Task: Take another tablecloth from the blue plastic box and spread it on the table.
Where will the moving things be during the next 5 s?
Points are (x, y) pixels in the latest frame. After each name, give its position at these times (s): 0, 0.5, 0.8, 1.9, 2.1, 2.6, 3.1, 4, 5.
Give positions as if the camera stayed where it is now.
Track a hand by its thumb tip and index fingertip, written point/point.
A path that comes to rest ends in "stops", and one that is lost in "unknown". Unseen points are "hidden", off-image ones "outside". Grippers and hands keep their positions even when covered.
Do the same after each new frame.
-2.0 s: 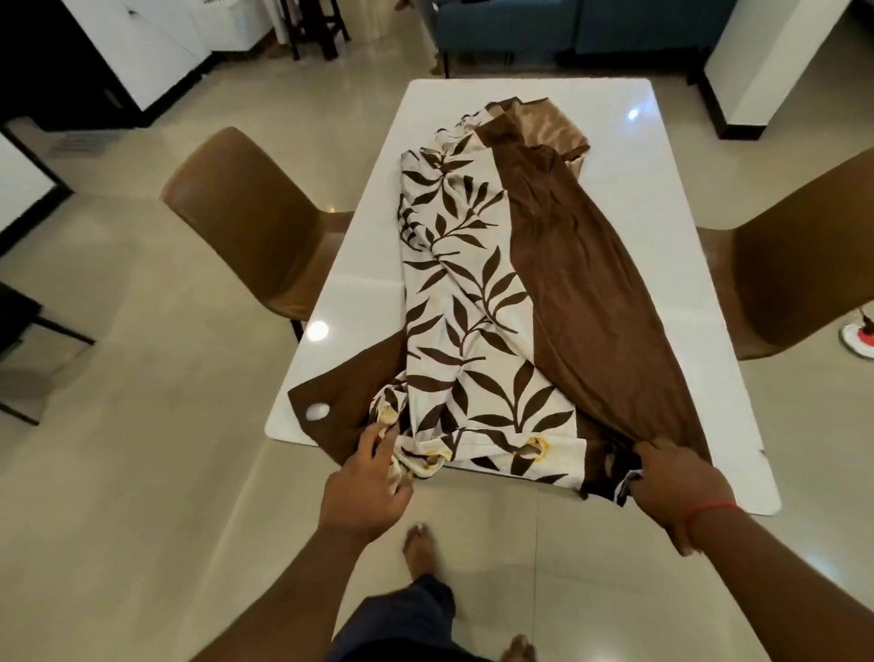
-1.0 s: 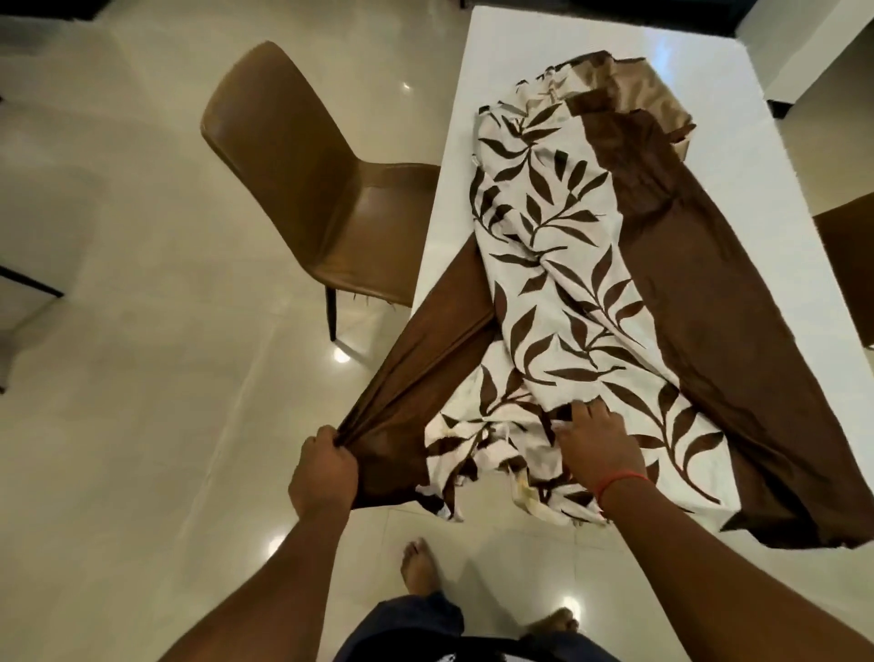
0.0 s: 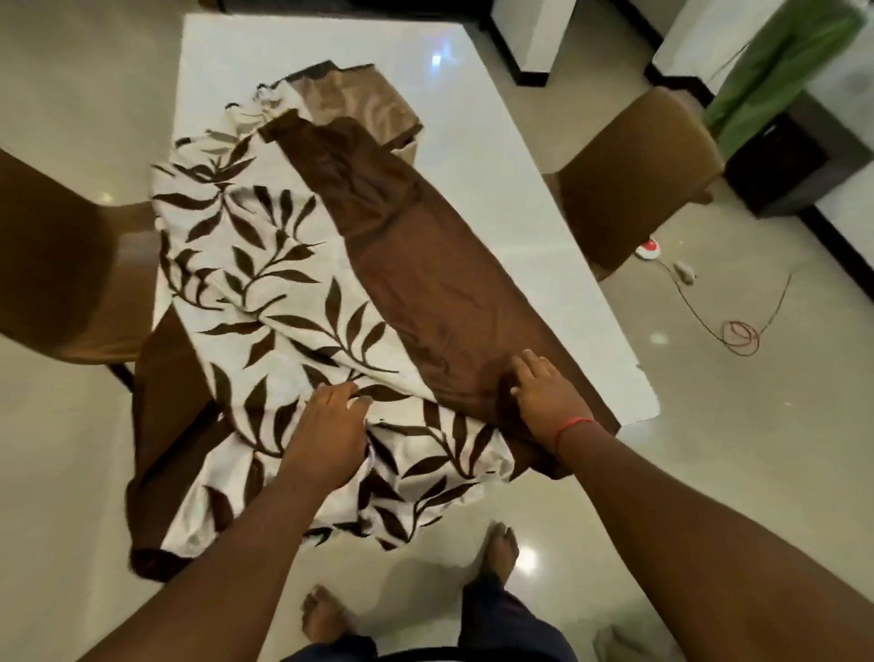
brown and white leaf-patterned tablecloth: (328, 293) (425, 276) (431, 270) (71, 357) stops
left hand: (355, 431)/(363, 404) (526, 389)/(509, 358) (499, 382)/(486, 355) outside outside outside outside outside outside
right hand: (516, 389)/(517, 358) (620, 369)/(638, 353) (573, 355)/(571, 320) outside outside outside outside outside outside

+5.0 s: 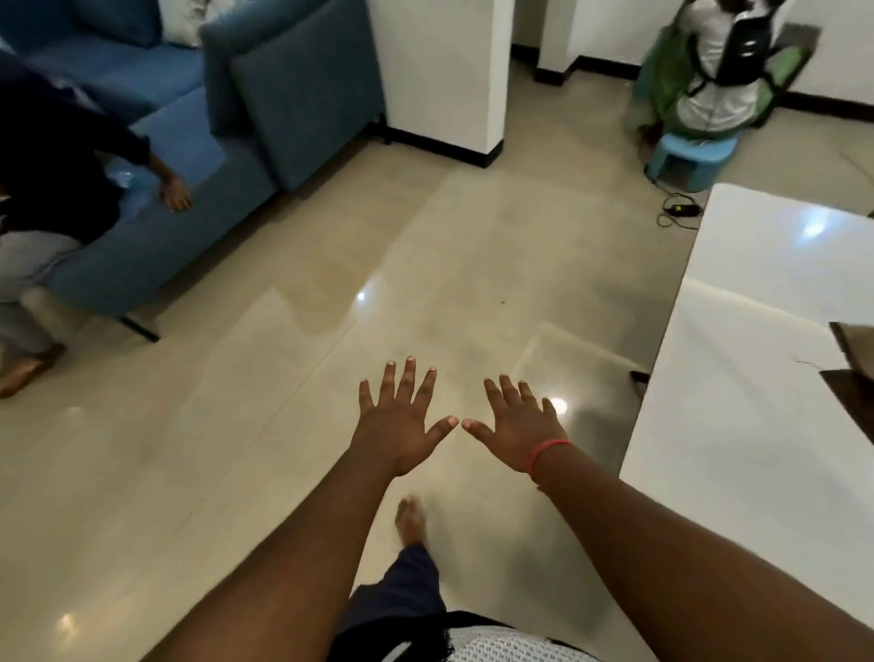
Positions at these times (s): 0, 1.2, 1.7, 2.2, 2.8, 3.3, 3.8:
brown and white leaf-patterned tablecloth: (856, 375) (856, 375) outside outside outside outside outside
left hand: (452, 416)/(430, 366) (827, 327)/(870, 320) (867, 338)/(870, 346) (857, 301)/(870, 291) outside outside/(868, 286) outside
right hand: (465, 417)/(490, 377) (844, 347)/outside (862, 374)/(872, 389) outside (828, 239)/(831, 233) outside (850, 305)/(852, 301)

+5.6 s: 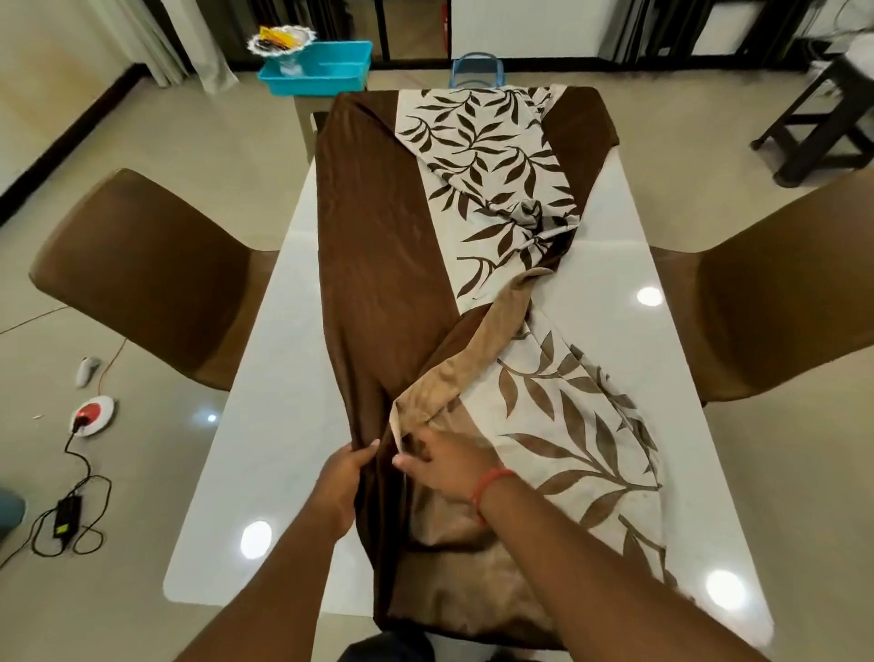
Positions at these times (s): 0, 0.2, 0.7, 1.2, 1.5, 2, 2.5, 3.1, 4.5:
brown and white leaf-patterned tablecloth: (464, 314) (462, 316) (447, 318) (454, 312) (453, 310) (465, 321) (457, 323) (401, 328) (457, 312)
left hand: (377, 441)/(388, 443) (356, 434)/(359, 444) (284, 430)/(294, 433) (215, 443)/(213, 460) (248, 490)/(248, 495) (267, 576)/(261, 589) (173, 596)/(187, 607) (97, 573)/(110, 582) (608, 597)/(606, 544)
right hand: (395, 460)/(401, 436) (413, 444)/(417, 447) (525, 416)/(515, 406) (655, 529)/(667, 546) (652, 537)/(658, 540) (680, 566)/(701, 570) (426, 585)/(424, 549) (231, 614)/(238, 566) (709, 595)/(696, 550)

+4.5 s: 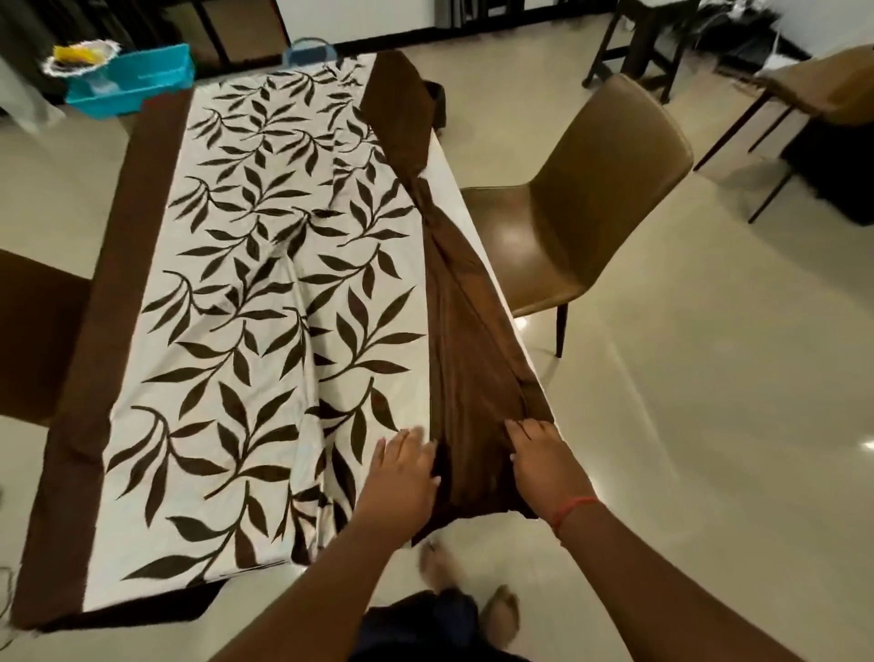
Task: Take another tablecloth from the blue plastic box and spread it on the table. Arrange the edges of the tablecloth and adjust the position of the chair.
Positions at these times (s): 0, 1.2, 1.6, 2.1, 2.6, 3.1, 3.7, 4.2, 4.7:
brown and white leaf-patterned tablecloth: (280, 280) (298, 278) (290, 261) (293, 265) (330, 259) (319, 260) stops
left hand: (436, 477)/(433, 437) (529, 512)/(506, 467) (508, 488)/(485, 446) (459, 520)/(433, 479) (193, 557)/(166, 527) (166, 580)/(147, 552) (171, 573)/(149, 551) outside outside
right hand: (516, 448)/(507, 418) (629, 460)/(622, 450) (575, 473)/(563, 452) (514, 494)/(497, 461) (314, 510)/(313, 467) (297, 519)/(315, 477) (286, 520)/(295, 476) (17, 628)/(32, 569) outside

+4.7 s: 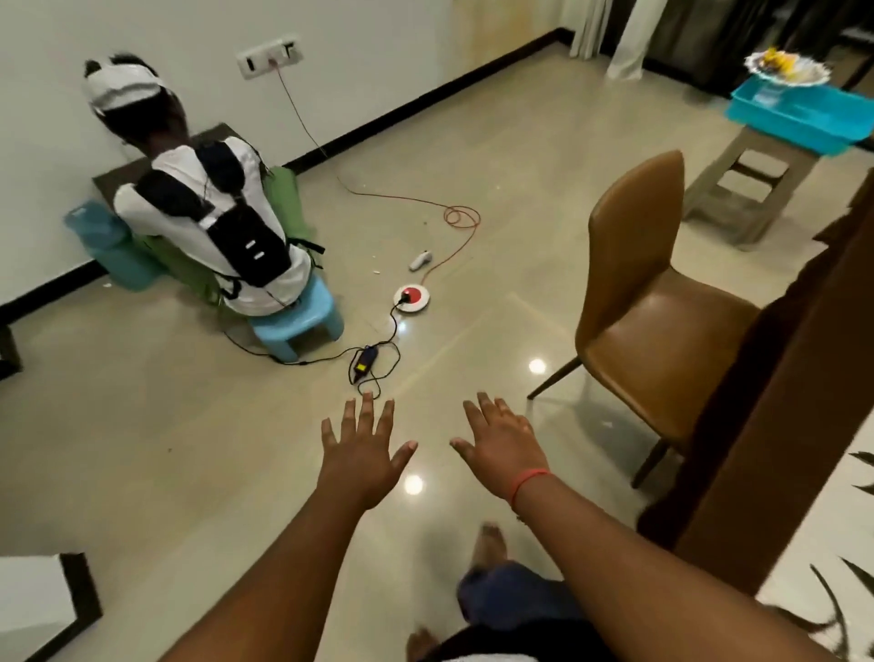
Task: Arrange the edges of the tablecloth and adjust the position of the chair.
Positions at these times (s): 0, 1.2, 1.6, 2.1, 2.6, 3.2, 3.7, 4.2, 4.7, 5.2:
brown and white leaf-patterned tablecloth: (806, 478) (806, 478) (806, 478) (806, 478) (806, 478) (806, 478) (806, 478) (806, 478) outside outside
left hand: (411, 439)/(386, 396) (533, 100)/(534, 89) (616, 62)/(615, 58) (726, 41)/(734, 40) (870, 59)/outside outside outside outside outside outside
right hand: (454, 436)/(468, 397) (549, 114)/(568, 118) (631, 82)/(649, 89) (738, 55)/(762, 64) (872, 80)/outside outside outside outside outside outside

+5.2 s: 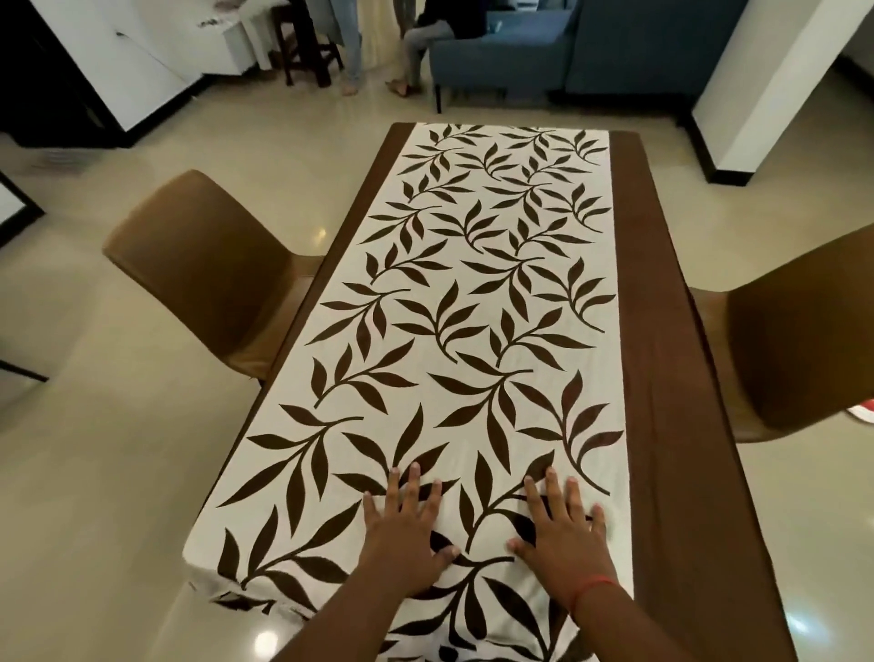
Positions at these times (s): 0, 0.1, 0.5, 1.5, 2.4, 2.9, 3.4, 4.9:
brown and white leaf-patterned tablecloth: (478, 314) (478, 320) (493, 328) (493, 344) (487, 332) stops
left hand: (459, 543)/(437, 475) (465, 551)/(441, 481) (495, 575)/(465, 502) (518, 606)/(486, 530) (255, 562)/(252, 506) (240, 561)/(246, 502) (353, 560)/(352, 502) (572, 632)/(553, 561)
right hand: (507, 533)/(531, 472) (513, 537)/(535, 475) (545, 560)/(564, 494) (574, 589)/(588, 518) (345, 556)/(373, 499) (342, 558)/(368, 500) (475, 579)/(500, 524) (683, 660)/(682, 595)

